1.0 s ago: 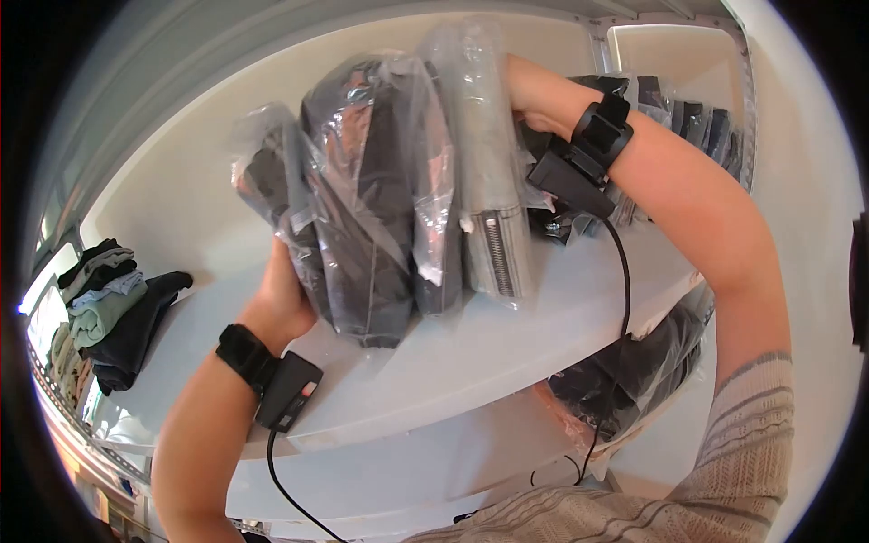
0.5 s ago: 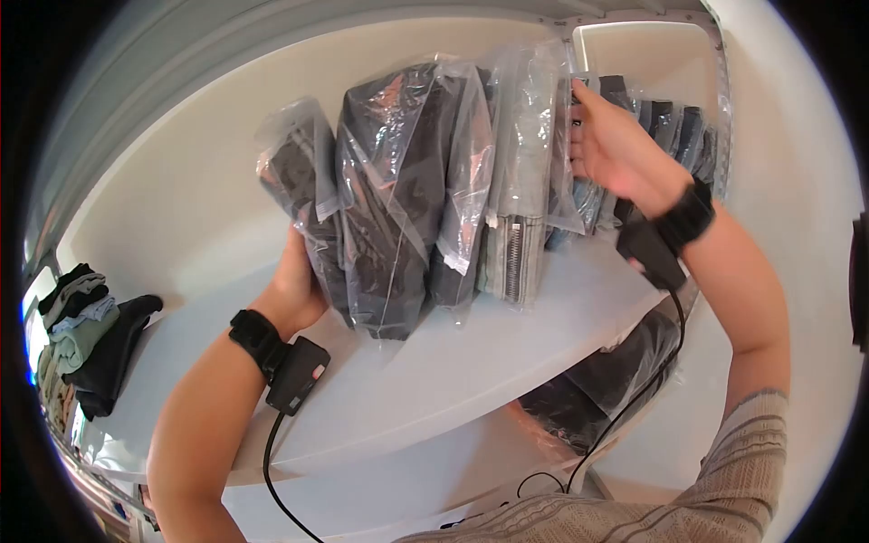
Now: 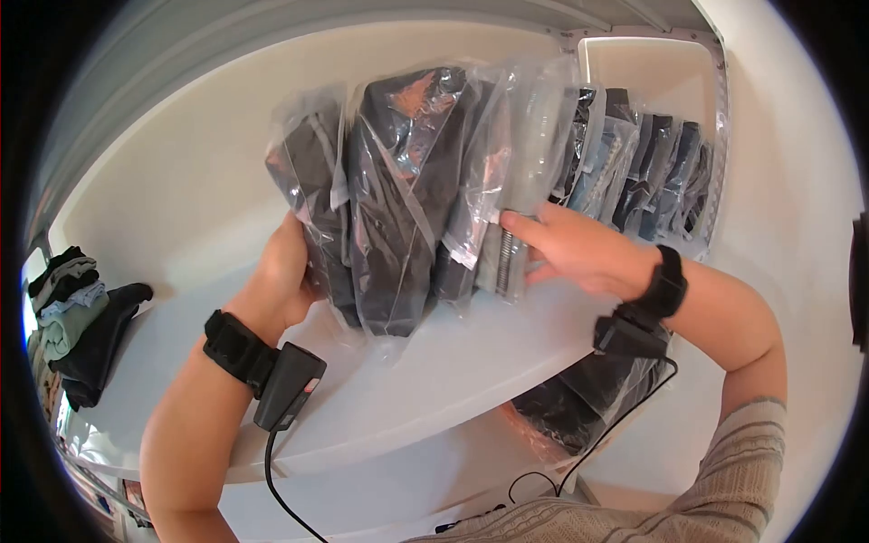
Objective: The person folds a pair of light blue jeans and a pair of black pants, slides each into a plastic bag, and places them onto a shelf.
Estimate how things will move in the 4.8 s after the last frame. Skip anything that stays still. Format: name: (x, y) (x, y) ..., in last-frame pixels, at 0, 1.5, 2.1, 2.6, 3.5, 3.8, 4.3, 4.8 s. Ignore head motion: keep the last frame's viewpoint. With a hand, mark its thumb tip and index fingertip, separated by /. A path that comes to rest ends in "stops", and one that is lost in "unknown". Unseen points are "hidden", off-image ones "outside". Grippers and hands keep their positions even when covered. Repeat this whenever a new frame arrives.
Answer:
bunch of plastic-bagged folded pants: (418, 201) (370, 203) (368, 210) (383, 212) (358, 221) (358, 221) (358, 221) hidden
left hand: (310, 195)/(355, 205) (281, 206)/(264, 178) (261, 174)/(271, 156) (317, 180)/(281, 153) (287, 168)/(278, 183) (137, 393)/(144, 343) outside (365, 516)/(367, 515)
right hand: (501, 215)/(493, 217) (326, 298)/(303, 239) (423, 259)/(388, 243) (509, 238)/(471, 236) (521, 485)/(493, 500) (483, 503)/(469, 513) (471, 494)/(464, 501) (509, 542)/(500, 542)

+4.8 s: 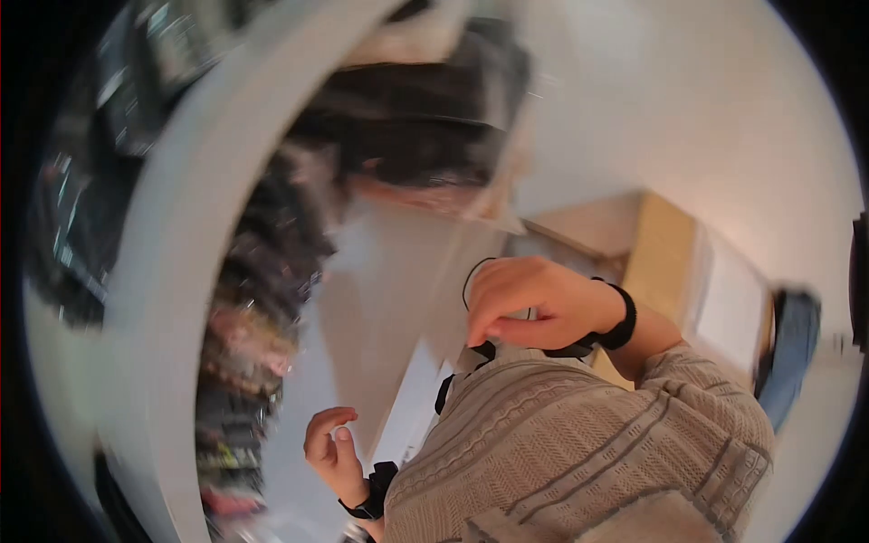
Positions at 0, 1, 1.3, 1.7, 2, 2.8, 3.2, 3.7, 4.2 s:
left hand: (342, 426)/(347, 420) (588, 394)/(599, 381) (636, 391)/(640, 381) (692, 396)/(693, 390) (679, 394)/(683, 381) (665, 372)/(658, 351) stops

